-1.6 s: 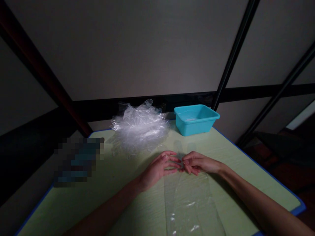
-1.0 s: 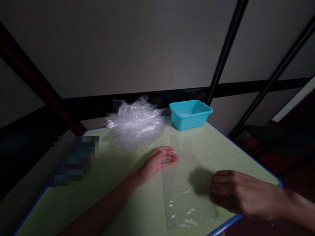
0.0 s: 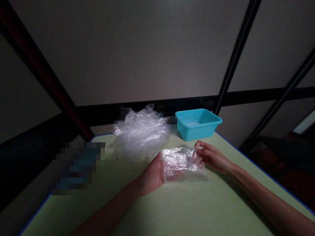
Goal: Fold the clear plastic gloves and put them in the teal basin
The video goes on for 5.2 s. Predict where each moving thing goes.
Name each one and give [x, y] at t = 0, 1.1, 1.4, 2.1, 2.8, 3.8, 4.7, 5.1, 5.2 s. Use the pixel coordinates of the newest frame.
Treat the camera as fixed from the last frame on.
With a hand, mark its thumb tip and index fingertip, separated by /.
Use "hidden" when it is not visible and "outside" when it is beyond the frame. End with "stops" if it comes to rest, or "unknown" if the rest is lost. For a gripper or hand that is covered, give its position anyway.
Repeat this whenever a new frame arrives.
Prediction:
clear plastic glove: [181, 163] [183, 168] [182, 169] [180, 167] [180, 168] [178, 168] [181, 169] [179, 167] [178, 167]
left hand: [164, 152]/[181, 160] [171, 160]/[178, 162] [169, 161]/[164, 149] [166, 168]/[159, 144] [165, 170]/[164, 149] [187, 223]/[188, 182] [173, 201]/[177, 180] [173, 192]/[178, 182] [171, 188]/[177, 182]
right hand: [195, 149]/[197, 150] [194, 161]/[192, 156] [195, 160]/[192, 142] [192, 158]/[191, 147] [194, 160]/[191, 150] [195, 202]/[180, 165] [205, 177]/[204, 181] [208, 172]/[201, 174] [208, 171]/[200, 172]

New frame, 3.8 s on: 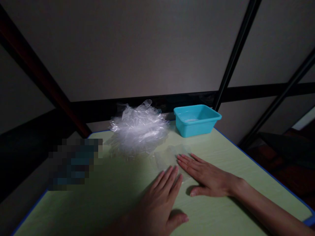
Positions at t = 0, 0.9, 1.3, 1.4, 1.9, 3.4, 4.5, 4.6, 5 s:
clear plastic glove: [175, 165] [178, 166] [177, 164] [176, 164] [175, 162] [171, 178] [176, 178] [176, 177] [179, 182]
left hand: [184, 219]/[185, 179] [170, 197]/[174, 177] [170, 189]/[175, 179] [168, 185]/[174, 179] [166, 180]/[174, 179] [152, 156]/[150, 150] unknown
right hand: [192, 198]/[178, 162] [202, 174]/[201, 178] [206, 169]/[198, 170] [206, 168]/[198, 169] [199, 166]/[199, 169] [188, 182]/[182, 158] [183, 194]/[179, 157] [183, 193]/[179, 157] [192, 159]/[186, 160]

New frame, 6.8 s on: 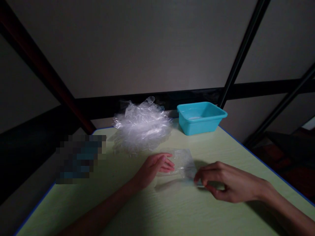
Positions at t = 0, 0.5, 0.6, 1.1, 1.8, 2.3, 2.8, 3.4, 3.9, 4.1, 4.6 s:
clear plastic glove: [178, 172] [179, 175] [178, 174] [176, 165] [178, 159] [176, 159] [173, 161] [173, 161] [172, 161] [177, 165] [175, 163]
left hand: [169, 155]/[173, 157] [169, 156]/[173, 159] [168, 156]/[171, 159] [158, 155]/[161, 158] [161, 157]/[157, 155] [156, 152]/[153, 147] [189, 203]/[192, 172] [192, 209]/[193, 175] [193, 209]/[193, 174] [181, 186]/[182, 162] [167, 169]/[167, 151]
right hand: [211, 187]/[203, 193] [198, 181]/[196, 182] [198, 178]/[195, 180] [198, 168]/[196, 170] [195, 156]/[194, 148] [196, 155]/[190, 146] [204, 163]/[194, 168] [202, 165]/[191, 170] [201, 166]/[193, 173] [200, 165]/[194, 173] [205, 162]/[193, 167]

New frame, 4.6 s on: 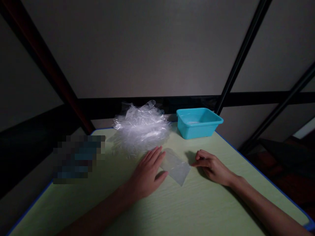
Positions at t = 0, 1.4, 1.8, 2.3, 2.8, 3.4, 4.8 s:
left hand: [165, 171]/[166, 153] [175, 193]/[176, 181] [176, 185]/[176, 179] [172, 177]/[172, 187] [169, 170]/[164, 153] [169, 171]/[164, 152] [172, 187]/[174, 161]
right hand: [202, 165]/[190, 170] [190, 182]/[189, 184] [193, 179]/[185, 176] [188, 174]/[188, 170] [181, 160]/[184, 153] [174, 187]/[172, 156] [175, 198]/[170, 161]

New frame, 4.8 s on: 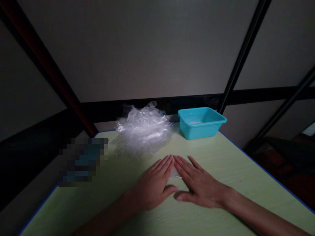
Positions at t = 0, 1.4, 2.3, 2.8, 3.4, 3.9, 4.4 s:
clear plastic glove: [176, 168] [179, 170] [180, 165] [182, 172] [181, 174] [182, 172] [183, 168]
left hand: [175, 189]/[176, 162] [176, 195]/[181, 167] [171, 183]/[178, 167] [178, 169]/[176, 171] [172, 162]/[168, 170] [175, 167]/[171, 165] [179, 173]/[180, 164]
right hand: [178, 201]/[173, 163] [184, 200]/[176, 163] [190, 171]/[187, 173] [184, 169]/[184, 154] [183, 169]/[178, 160] [183, 169]/[178, 165] [183, 169]/[179, 163]

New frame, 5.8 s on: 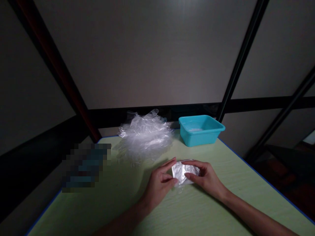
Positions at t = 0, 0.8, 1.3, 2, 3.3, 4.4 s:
clear plastic glove: [184, 173] [188, 166] [193, 161] [194, 143] [191, 148] [192, 130]
teal plastic basin: [201, 130] [201, 130] [200, 128] [207, 138] [208, 139] [198, 128]
left hand: [178, 181]/[178, 160] [179, 137]/[177, 136] [183, 124]/[183, 125] [182, 136]/[181, 135] [184, 137]/[183, 136] unknown
right hand: [185, 175]/[181, 164] [191, 166]/[188, 154] [199, 161]/[194, 150] [203, 136]/[194, 126] [188, 153]/[185, 141] [201, 141]/[196, 132]

